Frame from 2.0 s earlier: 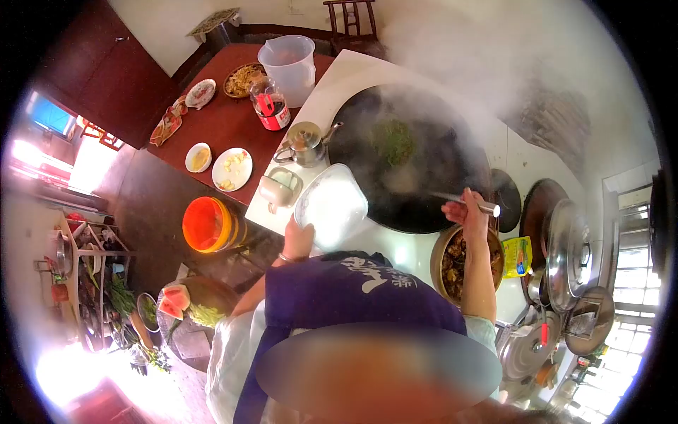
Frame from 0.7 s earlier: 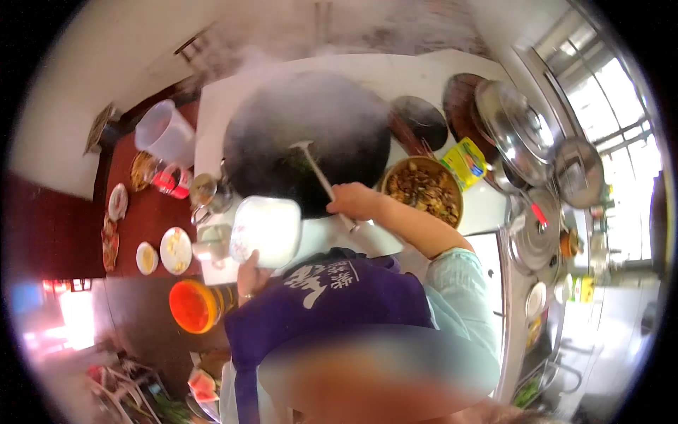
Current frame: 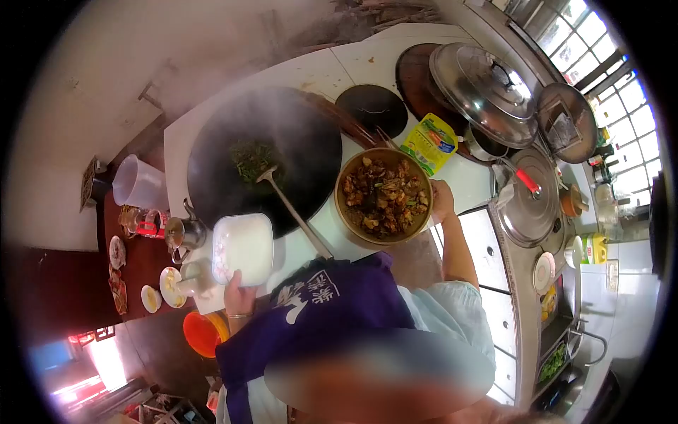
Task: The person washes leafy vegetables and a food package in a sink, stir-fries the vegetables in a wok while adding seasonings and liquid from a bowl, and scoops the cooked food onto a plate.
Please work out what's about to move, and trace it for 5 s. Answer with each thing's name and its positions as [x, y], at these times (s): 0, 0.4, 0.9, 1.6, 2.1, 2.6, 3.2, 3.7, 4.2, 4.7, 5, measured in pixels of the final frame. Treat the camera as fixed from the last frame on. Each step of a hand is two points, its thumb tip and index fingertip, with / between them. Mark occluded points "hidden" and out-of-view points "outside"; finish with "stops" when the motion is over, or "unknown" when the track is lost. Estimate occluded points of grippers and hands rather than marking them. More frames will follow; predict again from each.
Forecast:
white square plate with floral rim: [243, 249] [248, 254] [248, 257] [244, 254] [242, 252] [227, 253] [220, 252] [224, 257] [242, 254] [256, 252] [252, 255]
wooden chopsticks with blue ends: [388, 140] [388, 140] [384, 153] [375, 187] [216, 259] [236, 158] [239, 151] [209, 180] [153, 396] [435, 176] [418, 176]
left hand: [241, 272]/[247, 262] [245, 276]/[247, 264] [244, 278]/[247, 266] [238, 268]/[239, 258] [239, 268]/[239, 258] [227, 271]/[225, 262] [222, 270]/[222, 262] [222, 272]/[223, 262] [233, 270]/[235, 258] [245, 270]/[248, 258] [243, 274]/[244, 262]
right hand: [430, 188]/[429, 182] [428, 186]/[429, 185] [430, 182]/[430, 177] [449, 184]/[450, 178] [244, 236]/[246, 240] [245, 146]/[248, 149] [253, 136]/[254, 142] [277, 131]/[266, 145] [358, 201]/[341, 238] [469, 187]/[459, 183] [451, 169]/[443, 174]

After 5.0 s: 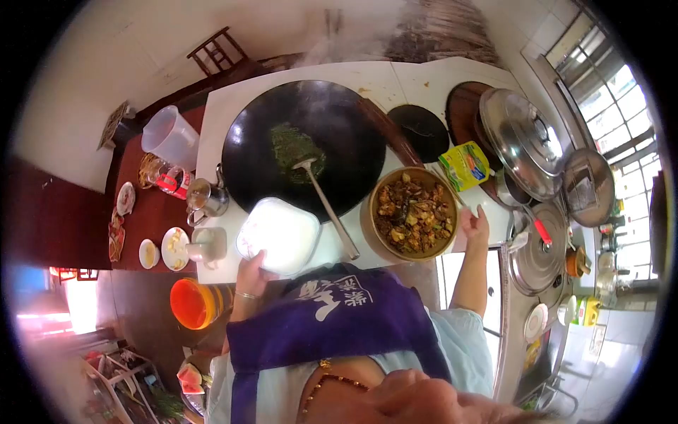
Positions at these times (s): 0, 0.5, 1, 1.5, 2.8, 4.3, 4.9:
long metal spatula: [327, 205] [323, 195] [354, 175] [315, 170] [321, 208] stops
white square plate with floral rim: [279, 236] [265, 235] [262, 230] [265, 233] [269, 238] stops
pale lidded seasoning jar: [208, 245] [208, 245] [208, 245] [208, 245] [201, 247] [239, 219] [225, 238]
small white seasoning spoon: hidden hidden hidden hidden hidden [253, 207] [300, 140]
left hand: [263, 253]/[265, 242] [248, 252]/[250, 241] [243, 246]/[247, 235] [247, 255]/[255, 249] [192, 262]/[201, 264] [213, 221]/[219, 231] [201, 242]/[210, 251]
right hand: [478, 205]/[469, 207] [340, 248]/[334, 223] [365, 170]/[357, 174] [327, 209]/[321, 183] [210, 236]/[205, 234] [260, 197]/[263, 196] [316, 132]/[318, 132]

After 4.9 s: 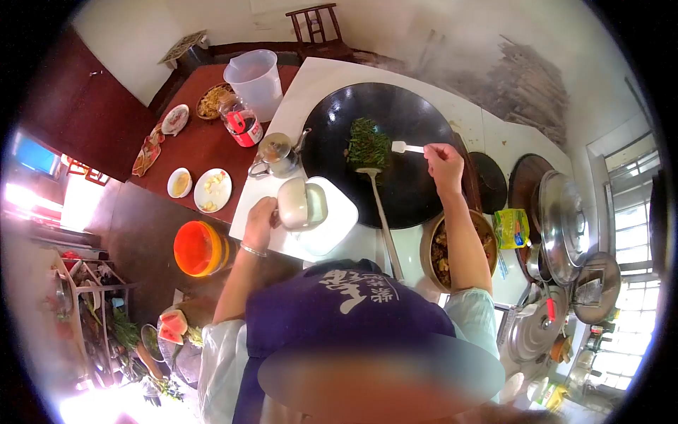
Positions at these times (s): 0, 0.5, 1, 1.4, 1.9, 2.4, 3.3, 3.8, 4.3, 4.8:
long metal spatula: [382, 217] [382, 217] [382, 217] [385, 197] [422, 180] [436, 192] [400, 178] [428, 176] [420, 171] [403, 148]
white square plate with floral rim: [329, 219] [329, 219] [329, 219] [329, 219] [329, 219] [329, 219] [320, 214] [319, 210] [325, 174] [329, 142]
pale lidded seasoning jar: [301, 205] [292, 200] [312, 194] [257, 209] [252, 207] stops
small white seasoning spoon: [409, 147] [415, 133] [338, 191] hidden hidden hidden hidden hidden hidden hidden
stir-fried green beans: [368, 144] [368, 144] [368, 144] [368, 144] [363, 151] [358, 150] [349, 150] [358, 147] [356, 144] [359, 139]
left hand: [272, 198]/[277, 212] [264, 198]/[268, 210] [285, 191]/[287, 205] [233, 216]/[242, 221] [238, 220]/[246, 224] [277, 244]/[280, 247] [296, 235]/[298, 232] [298, 229]/[301, 222] [304, 190]/[303, 177] [308, 168]/[302, 147]
right hand: [427, 148]/[427, 149] [428, 134]/[428, 135] [350, 194]/[345, 181] [395, 235]/[394, 230] [436, 176]/[431, 182] [451, 172]/[447, 184] [419, 165]/[410, 175] [438, 158]/[435, 167] [430, 173]/[428, 174] [407, 162]/[407, 160]

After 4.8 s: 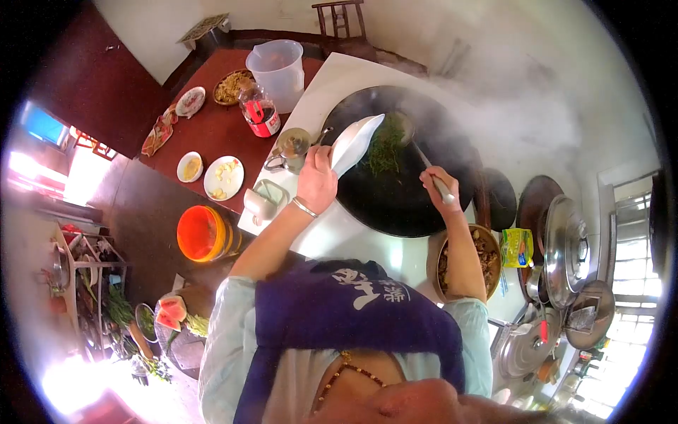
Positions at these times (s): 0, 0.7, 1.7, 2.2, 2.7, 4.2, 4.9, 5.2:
long metal spatula: [423, 158] [426, 187] [437, 174] [461, 191] [435, 169] [405, 153] [406, 167] [416, 151]
white square plate with floral rim: [353, 145] [345, 143] [353, 177] [369, 179] [366, 181] [321, 204] [329, 200] [330, 196]
stir-fried green beans: [383, 146] [385, 147] [391, 125] [375, 184] [351, 185] [327, 204] [330, 199] [330, 195]
left hand: [329, 170]/[326, 148] [321, 163]/[320, 144] [329, 172]/[336, 173] [342, 163]/[358, 168] [341, 169]/[358, 171] [295, 204]/[312, 197] [299, 196]/[315, 193] [300, 193]/[315, 188]
right hand: [427, 174]/[427, 172] [456, 183]/[447, 190] [470, 201]/[460, 201] [542, 183]/[523, 192] [500, 136]/[498, 160] [413, 174]/[416, 168] [437, 182]/[429, 180] [454, 172]/[443, 169]

